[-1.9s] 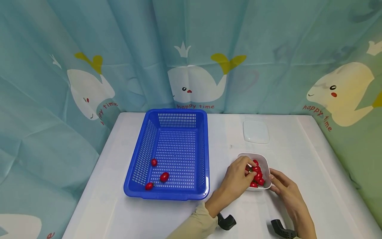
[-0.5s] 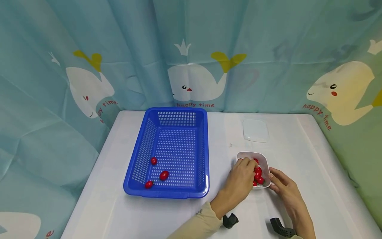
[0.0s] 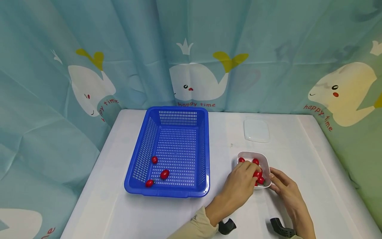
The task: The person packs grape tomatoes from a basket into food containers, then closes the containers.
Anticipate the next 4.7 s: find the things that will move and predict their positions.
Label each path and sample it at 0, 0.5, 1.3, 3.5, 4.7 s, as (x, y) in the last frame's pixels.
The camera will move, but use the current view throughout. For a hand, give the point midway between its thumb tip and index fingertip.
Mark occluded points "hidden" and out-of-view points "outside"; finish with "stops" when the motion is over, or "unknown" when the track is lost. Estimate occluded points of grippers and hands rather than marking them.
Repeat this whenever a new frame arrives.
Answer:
red grape tomato: (150, 183) (150, 183) (150, 183) hidden (173, 162)
left hand: (257, 174) (251, 183) (207, 184) unknown

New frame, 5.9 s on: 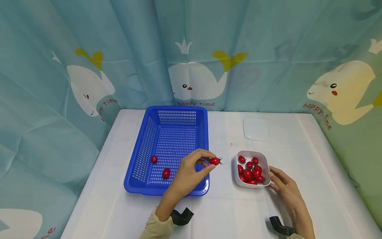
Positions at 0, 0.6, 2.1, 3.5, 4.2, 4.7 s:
red grape tomato: (215, 161) (244, 165) (250, 167) stops
left hand: (216, 162) (245, 165) (253, 168) (240, 176) (206, 172) (184, 169)

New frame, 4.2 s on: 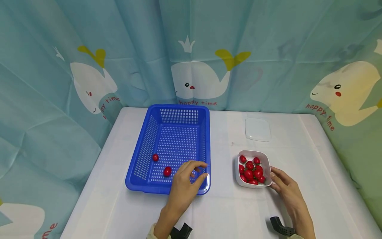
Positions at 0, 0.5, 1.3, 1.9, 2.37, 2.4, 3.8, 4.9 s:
red grape tomato: (168, 171) (168, 171) (168, 171) (168, 171) (170, 168) (170, 168) (201, 160) (239, 165)
left hand: (207, 171) (185, 167) (167, 172) (165, 173) (167, 168) (168, 168) (200, 163) (238, 167)

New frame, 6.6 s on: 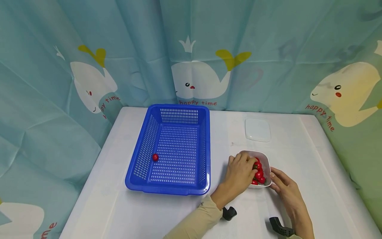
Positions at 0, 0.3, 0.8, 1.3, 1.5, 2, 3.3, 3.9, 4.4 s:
left hand: (256, 166) (256, 166) (257, 171) (251, 173) (244, 173) (219, 177) (161, 155) (156, 156) (155, 156)

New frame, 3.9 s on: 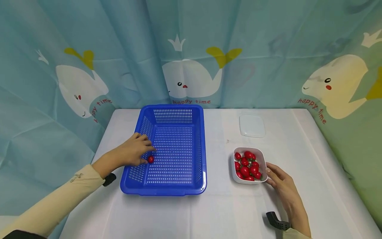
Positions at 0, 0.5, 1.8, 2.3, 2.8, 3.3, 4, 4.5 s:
red grape tomato: (150, 159) (151, 159) (154, 157) (155, 152) (164, 147) (186, 149) (220, 147) (239, 149)
left hand: (152, 157) (150, 158) (152, 159) (152, 156) (162, 151) (185, 152) (219, 151) (237, 153)

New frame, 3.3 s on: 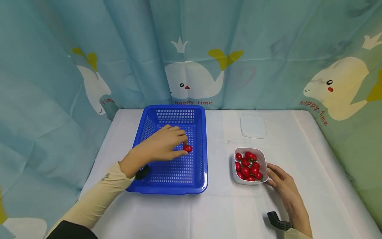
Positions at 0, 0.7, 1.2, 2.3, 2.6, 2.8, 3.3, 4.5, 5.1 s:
red grape tomato: (187, 149) (221, 148) (239, 150) hidden hidden hidden (237, 156) stops
left hand: (186, 151) (220, 151) (238, 153) (243, 160) (242, 158) (243, 155) (235, 153) stops
right hand: (266, 167) (266, 167) (265, 167) (264, 166) (264, 167) (264, 167) (267, 158) (269, 130) (268, 131)

